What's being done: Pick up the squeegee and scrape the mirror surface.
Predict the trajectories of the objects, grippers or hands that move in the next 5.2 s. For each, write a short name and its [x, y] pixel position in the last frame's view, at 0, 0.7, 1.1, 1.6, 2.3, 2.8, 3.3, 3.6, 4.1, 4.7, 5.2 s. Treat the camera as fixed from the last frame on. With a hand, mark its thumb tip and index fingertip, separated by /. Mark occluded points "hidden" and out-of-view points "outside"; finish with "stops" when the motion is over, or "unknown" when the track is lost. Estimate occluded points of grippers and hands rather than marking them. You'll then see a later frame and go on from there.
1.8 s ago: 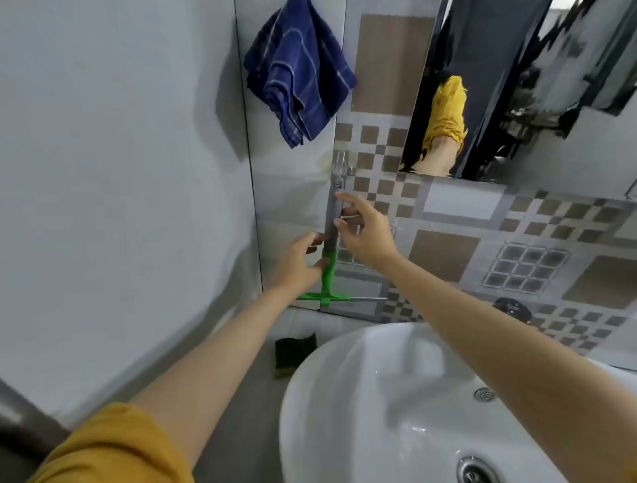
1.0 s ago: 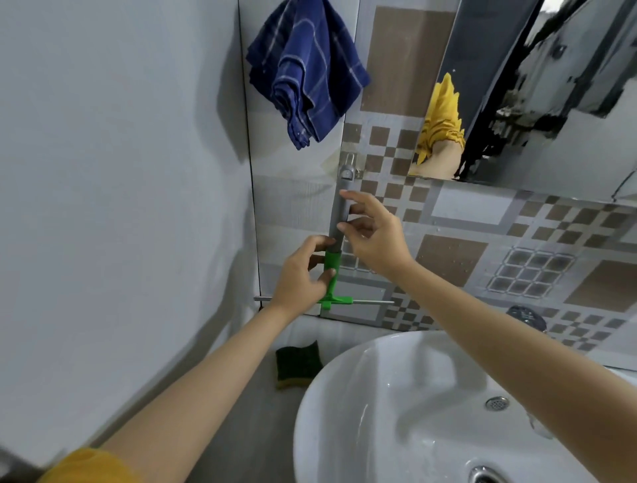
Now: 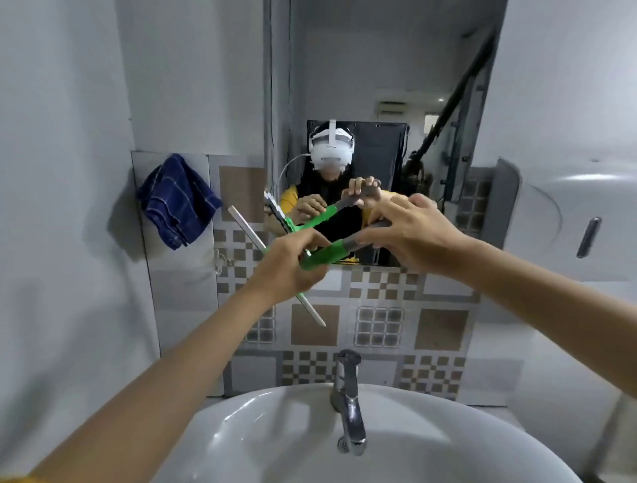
green and gray squeegee: [326, 255] [401, 197] [377, 98] outside outside outside outside outside outside outside [366, 22]
left hand: [329, 266]/[329, 245] [375, 210]/[381, 186] [355, 118]/[357, 91] [279, 111]/[267, 68] [274, 147]/[268, 95] [270, 147]/[267, 99] [279, 120]/[255, 68] [221, 111]/[250, 91] unknown
right hand: [383, 240]/[355, 238] [433, 202]/[417, 188] [404, 106]/[395, 95] outside outside outside outside outside [492, 25]/[489, 15] [435, 41]/[437, 33] [366, 61]/[368, 58]

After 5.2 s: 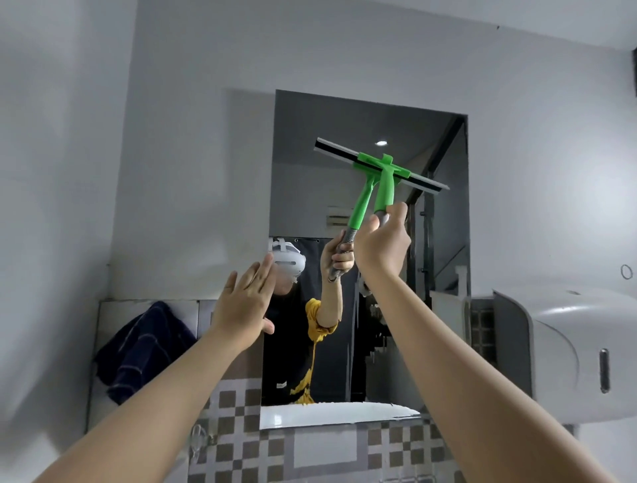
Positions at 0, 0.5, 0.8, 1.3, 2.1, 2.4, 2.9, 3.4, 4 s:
green and gray squeegee: [385, 190] [352, 198] [377, 198] [427, 210] [448, 260] [411, 258] [354, 261] [340, 270] [382, 269]
left hand: [278, 325]/[274, 258] [265, 346]/[265, 278] [264, 344]/[265, 278] [276, 324]/[271, 267] [271, 331]/[268, 271] [272, 327]/[268, 271] [261, 348]/[264, 293] [263, 376]/[262, 305] [264, 370]/[262, 307]
right hand: [382, 217]/[382, 214] [361, 230]/[361, 221] [403, 226]/[400, 212] [455, 238]/[453, 223] [447, 287]/[451, 281] [397, 280]/[404, 276] [339, 285]/[344, 284] [335, 306]/[343, 300] [408, 310]/[405, 285]

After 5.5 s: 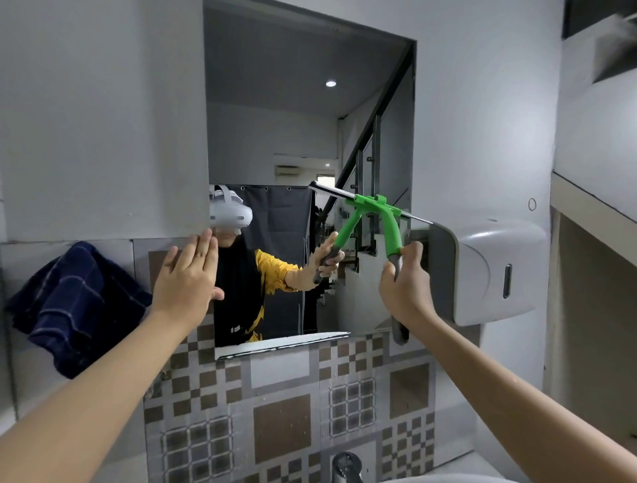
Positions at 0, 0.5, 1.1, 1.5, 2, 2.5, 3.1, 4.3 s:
green and gray squeegee: [391, 234] [367, 237] [293, 245] [291, 251] [312, 257] [366, 272] [394, 293] [321, 305]
left hand: [213, 311]/[206, 249] [213, 306]/[206, 248] [213, 334]/[207, 261] [214, 335]/[207, 264] [215, 329]/[206, 274] [213, 330]/[210, 273] [212, 332]/[210, 274] [211, 348]/[208, 286]
right hand: [389, 260]/[395, 252] [358, 260]/[366, 255] [278, 275]/[286, 273] [282, 289]/[291, 281] [328, 303]/[330, 279] [389, 312]/[389, 290] [405, 335]/[408, 321] [302, 329]/[310, 327]

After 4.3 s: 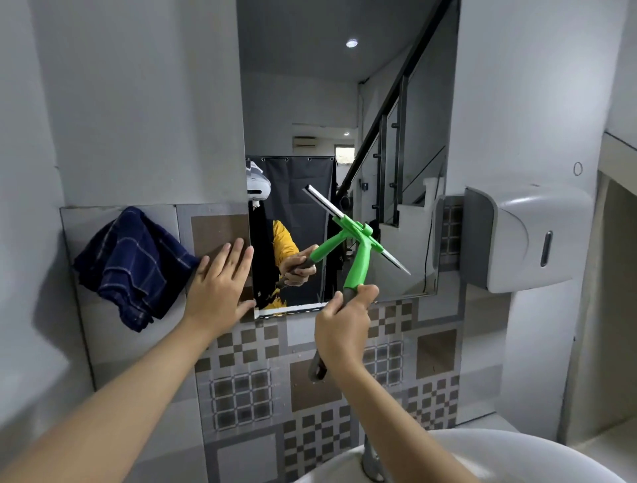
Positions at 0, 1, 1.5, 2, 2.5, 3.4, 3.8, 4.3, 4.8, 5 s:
green and gray squeegee: [358, 269] [322, 274] [329, 279] [347, 274] [353, 277] [419, 308] [411, 312] [383, 317] [331, 331] [318, 335]
left hand: [252, 308]/[247, 250] [259, 306]/[247, 249] [257, 306]/[247, 258] [256, 314]/[249, 268] stops
right hand: [340, 291]/[348, 289] [314, 308]/[320, 297] [325, 316]/[331, 303] [358, 318]/[361, 298] [362, 320]/[365, 299] [423, 341]/[428, 330] [409, 337]/[416, 331] [375, 332]/[380, 330] [317, 352]/[322, 351] [306, 358]/[309, 358]

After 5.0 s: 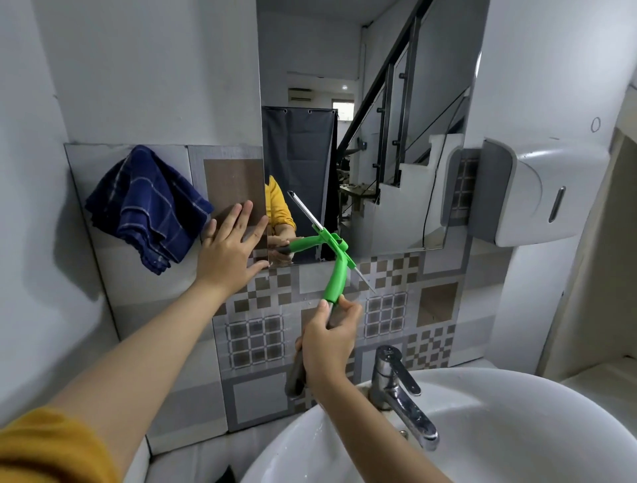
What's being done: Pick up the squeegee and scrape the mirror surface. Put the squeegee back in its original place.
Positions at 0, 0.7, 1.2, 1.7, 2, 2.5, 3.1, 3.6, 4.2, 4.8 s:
green and gray squeegee: [336, 281] [326, 296] [338, 313] [337, 320] [343, 328] [362, 315] [271, 319] [214, 347] [220, 380] [229, 374]
left hand: [264, 264]/[263, 216] [259, 267]/[247, 213] [251, 276]/[245, 217] [265, 275]/[263, 218] [343, 305]/[344, 284] [359, 339]/[364, 315] [291, 347]/[276, 326] [227, 361]/[214, 341] [230, 389]/[221, 370] [202, 350]/[193, 338]
right hand: [324, 302]/[327, 302] [314, 326]/[321, 319] [335, 346]/[337, 335] [344, 356]/[346, 344] [371, 366]/[370, 349] [405, 322]/[399, 307] [298, 268]/[308, 235] [221, 302]/[220, 268] [219, 340]/[219, 305] [226, 313]/[225, 286]

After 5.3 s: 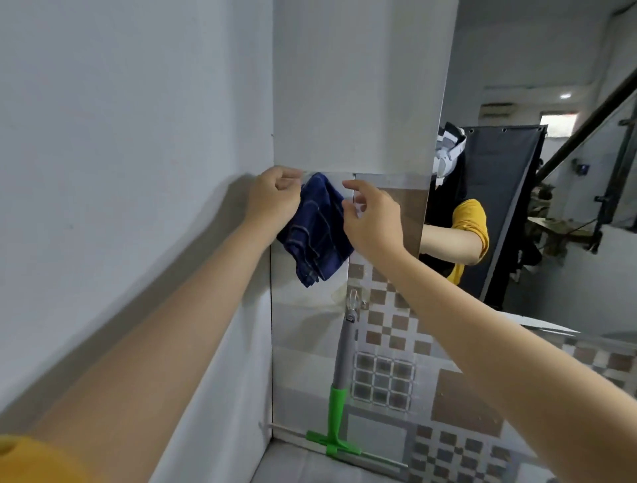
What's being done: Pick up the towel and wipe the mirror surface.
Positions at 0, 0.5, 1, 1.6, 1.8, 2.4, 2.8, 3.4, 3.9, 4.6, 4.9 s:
blue plaid towel: [317, 229] [314, 233] [332, 217] [390, 265] [398, 268] [547, 289] [610, 262] [573, 118] [571, 125] outside outside
left hand: [296, 180]/[304, 175] [295, 195]/[303, 184] [330, 128]/[335, 149] [396, 157]/[391, 154] [438, 144]/[448, 123] [518, 165]/[543, 159] [563, 150]/[599, 145] [554, 28]/[591, 12] [536, 43]/[567, 21] [518, 3]/outside [478, 90]/outside
right hand: [348, 199]/[344, 182] [333, 195]/[325, 183] [350, 156]/[345, 147] [433, 179]/[422, 155] [465, 209]/[470, 175] outside/[635, 164] outside outside outside outside outside

